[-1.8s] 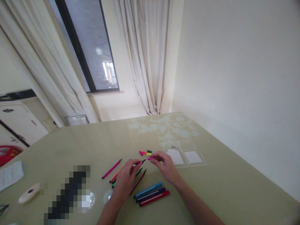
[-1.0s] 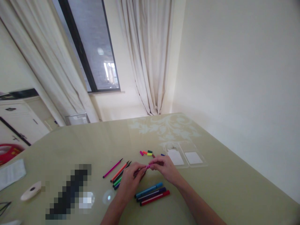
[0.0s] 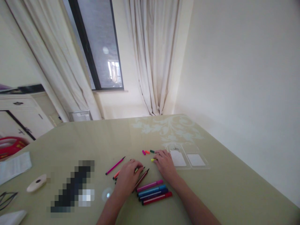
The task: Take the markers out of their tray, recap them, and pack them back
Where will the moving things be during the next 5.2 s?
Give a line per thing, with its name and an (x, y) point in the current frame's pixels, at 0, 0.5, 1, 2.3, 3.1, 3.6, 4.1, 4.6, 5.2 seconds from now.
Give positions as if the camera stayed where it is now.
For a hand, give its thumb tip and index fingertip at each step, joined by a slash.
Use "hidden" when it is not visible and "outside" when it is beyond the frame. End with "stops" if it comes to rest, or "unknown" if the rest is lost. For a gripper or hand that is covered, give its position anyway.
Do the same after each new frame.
yellow marker: (132, 176) (138, 170) (145, 164) (156, 181) (159, 178) stops
orange marker: (116, 176) (116, 176) (116, 176) (116, 176) (144, 160) (147, 162) (149, 168) (153, 180) (149, 186)
light green marker: (124, 179) (124, 179) (124, 179) (124, 179) (124, 179) (124, 179) (124, 179) (124, 179) (133, 167)
orange marker cap: (148, 153) (148, 153) (148, 153) hidden (154, 157) (156, 157) (151, 166) hidden hidden
left hand: (143, 168)/(143, 171) (137, 170)/(137, 172) (144, 166)/(145, 165) (150, 175)/(150, 178) (138, 159)/(140, 159) (143, 162)/(145, 163) (150, 167)/(150, 170) (152, 178)/(151, 180) (131, 167)/(130, 169)
right hand: (155, 159)/(153, 160) (153, 158)/(153, 159) (153, 160)/(151, 160) (146, 153)/(147, 153) (156, 157)/(153, 157) (156, 157)/(154, 157) (153, 163)/(153, 165) (167, 156)/(166, 158) (166, 159)/(165, 159)

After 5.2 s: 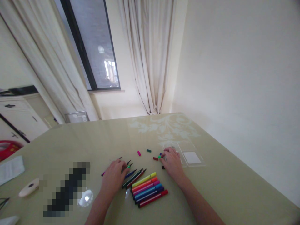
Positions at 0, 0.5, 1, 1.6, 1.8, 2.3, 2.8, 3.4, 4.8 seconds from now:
light green marker: (128, 167) (137, 164) (139, 165) (143, 167) (144, 171) (143, 182) stops
brown marker: (136, 178) (136, 178) (136, 178) (136, 178) (136, 178) (136, 178) (139, 166) (141, 166) (139, 171)
light green marker cap: (160, 157) (160, 157) (152, 159) (148, 165) hidden hidden hidden hidden hidden
brown marker cap: (156, 159) (156, 159) hidden hidden hidden (155, 160) (150, 160) (150, 160) hidden
left hand: (128, 167)/(127, 169) (140, 163)/(141, 161) (142, 165)/(143, 164) (145, 167)/(146, 169) (145, 171)/(144, 174) (136, 173)/(135, 175) (137, 170)/(137, 170) (139, 169)/(139, 169) (132, 168)/(131, 170)
right hand: (163, 157)/(162, 157) (162, 157)/(162, 157) (153, 158)/(152, 158) (150, 163)/(149, 164) (153, 157)/(151, 157) (157, 160)/(156, 160) (152, 159)/(150, 160) (152, 160)/(149, 160) (150, 155)/(149, 154)

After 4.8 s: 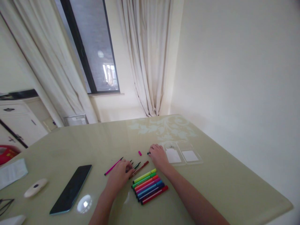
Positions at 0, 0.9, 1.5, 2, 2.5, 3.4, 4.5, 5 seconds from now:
dark green marker: (136, 167) (140, 161) (141, 163) (143, 171) (145, 170) stops
magenta marker: (112, 167) (112, 167) (112, 167) (112, 167) (127, 155) (145, 160) (145, 158) (145, 158)
dark blue marker: (122, 173) (122, 173) (122, 173) (122, 173) (122, 173) (122, 173) (129, 163) (141, 162)
dark green marker cap: (149, 153) (150, 156) (147, 162) hidden hidden hidden hidden hidden
magenta marker cap: (140, 153) (140, 153) (140, 153) (139, 154) (151, 154) (147, 161) hidden hidden
dark blue marker cap: hidden hidden (162, 154) (162, 154) (162, 154) (162, 154) (154, 153) (152, 156)
left hand: (133, 168)/(133, 170) (139, 164)/(140, 164) (141, 164)/(143, 165) (142, 168)/(142, 170) (126, 159)/(128, 160) (142, 163)/(144, 165) (129, 164)/(128, 166) (140, 162)/(142, 164)
right hand: (150, 155)/(149, 155) (152, 156)/(149, 155) (150, 162)/(147, 162) (140, 155)/(137, 156) (151, 156)/(150, 156) (148, 160)/(146, 162) (155, 154)/(154, 154) (153, 156)/(151, 155)

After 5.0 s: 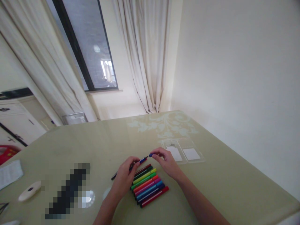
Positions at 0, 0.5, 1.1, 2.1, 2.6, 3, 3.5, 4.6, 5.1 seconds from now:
dark blue marker: (140, 162) (143, 162) (142, 168) stops
black marker: (114, 177) (114, 177) (127, 163) (142, 164) (142, 164) (141, 164) (145, 164) (146, 166) (144, 168)
black marker cap: hidden hidden (160, 163) (151, 156) (154, 151) (152, 155) (150, 161) hidden hidden
left hand: (139, 162)/(141, 163) (141, 162)/(142, 163) (126, 162)/(125, 162) (143, 164)/(143, 163) (143, 164)/(143, 163) (143, 164)/(144, 164) (145, 166)/(145, 167) (144, 169)/(146, 166) (143, 171)/(143, 166)
right hand: (152, 155)/(150, 154) (149, 157)/(148, 158) (160, 163)/(160, 163) (151, 158)/(151, 156) (154, 155)/(156, 150) (151, 158)/(152, 155) (149, 165)/(149, 161) (147, 166)/(146, 167) (146, 167)/(146, 168)

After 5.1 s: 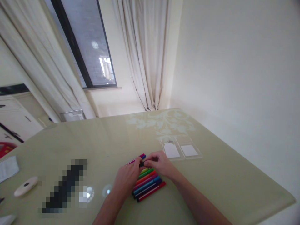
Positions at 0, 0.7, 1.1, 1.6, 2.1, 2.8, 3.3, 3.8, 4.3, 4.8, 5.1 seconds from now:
clear plastic marker tray: (180, 148) (181, 150) (181, 149) (177, 150) (165, 153) (169, 162) stops
red marker: (151, 192) (151, 192) (151, 192) (152, 174) (138, 166) (135, 164) (149, 154) (161, 148) (153, 159) (152, 160) (152, 163)
dark purple marker: (149, 189) (149, 189) (149, 189) (147, 173) (134, 166) (125, 179) (125, 179) (125, 179) (125, 179) (125, 179) (137, 166)
yellow marker: (145, 171) (145, 171) (145, 171) (146, 163) (131, 157) (127, 160) (125, 162) stops
magenta marker: (140, 157) (140, 157) (140, 157) (142, 154) (133, 156) (119, 158) stops
black marker: (142, 164) (131, 160) (128, 165) (124, 172) (107, 168) (113, 166) stops
left hand: (141, 166)/(141, 162) (127, 154)/(129, 149) (149, 171)/(143, 153) (150, 173)/(145, 153) (136, 166)/(131, 150) (138, 154)/(139, 157) (143, 156)/(145, 157) (150, 171)/(155, 166) (150, 171)/(155, 166) (147, 165)/(151, 164) (138, 165)/(137, 166)
right hand: (144, 163)/(144, 164) (172, 134)/(170, 134) (175, 137)/(175, 134) (174, 143)/(173, 140) (163, 148)/(161, 142) (154, 147)/(151, 147) (152, 146)/(151, 147) (160, 140)/(159, 139) (151, 150)/(150, 150) (151, 152)/(151, 155) (152, 148)/(151, 151)

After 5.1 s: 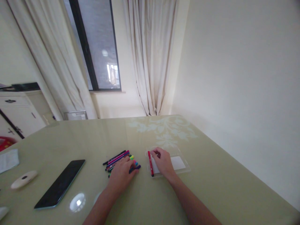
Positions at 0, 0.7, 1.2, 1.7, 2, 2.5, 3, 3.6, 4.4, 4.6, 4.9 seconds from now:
dark purple marker: (135, 169) (147, 154) (145, 163) (132, 172) (134, 174) stops
light blue marker: (137, 164) (137, 164) (137, 164) (137, 164) (137, 164) (133, 162) (148, 154) (154, 160) (154, 163) stops
left hand: (136, 168)/(135, 169) (143, 159)/(144, 161) (127, 154)/(128, 154) (128, 162)/(127, 165) (133, 166)/(130, 168) (136, 157)/(136, 160) (145, 162)/(146, 161) (152, 179)/(157, 170) (136, 163)/(138, 164) (126, 161)/(126, 163) (127, 160)/(127, 163)
right hand: (152, 151)/(150, 155) (151, 148)/(150, 150) (148, 154)/(148, 150) (141, 168)/(139, 166) (141, 171)/(140, 169) (141, 161)/(139, 161) (150, 150)/(148, 148) (154, 153)/(152, 150) (153, 156)/(152, 158) (153, 154)/(152, 157) (152, 154)/(151, 157)

